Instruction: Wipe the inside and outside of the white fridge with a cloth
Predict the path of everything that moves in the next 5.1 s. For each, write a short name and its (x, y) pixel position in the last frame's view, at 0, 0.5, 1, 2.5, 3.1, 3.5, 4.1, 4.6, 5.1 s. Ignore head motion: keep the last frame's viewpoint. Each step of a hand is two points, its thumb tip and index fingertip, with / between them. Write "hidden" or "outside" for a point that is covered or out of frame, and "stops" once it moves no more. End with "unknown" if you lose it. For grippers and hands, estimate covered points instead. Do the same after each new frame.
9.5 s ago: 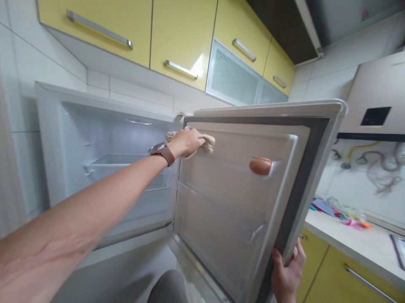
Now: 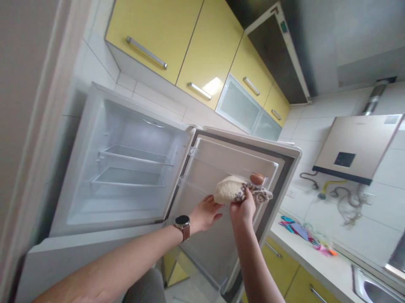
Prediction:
cream cloth with brown pattern: hidden (203, 171) (265, 155) (202, 151) (106, 234) (123, 218) (134, 207) (133, 203) (132, 200)
white fridge door: (221, 210) (226, 206) (220, 202) (228, 211) (161, 194) stops
left hand: (222, 216)/(225, 207) (218, 215)/(225, 206) (217, 219)/(230, 203) (217, 222)/(228, 203) (181, 284)/(191, 275) (102, 254)/(113, 245) (99, 235)/(113, 214) stops

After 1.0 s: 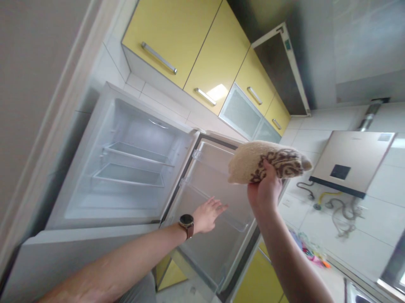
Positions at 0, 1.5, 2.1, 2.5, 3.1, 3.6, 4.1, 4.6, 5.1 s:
cream cloth with brown pattern: (266, 162) (204, 155) (106, 230) (121, 216) (131, 206) (130, 201) stops
white fridge door: (218, 206) (226, 215) (161, 194) stops
left hand: (215, 223)/(228, 207) (214, 226)/(227, 207) (175, 286)/(185, 278) (96, 252)/(108, 244) (94, 233)/(109, 211) (96, 230)/(109, 211) stops
right hand: (262, 160)/(264, 156) (201, 160)/(199, 152) (125, 206)/(117, 210) unknown

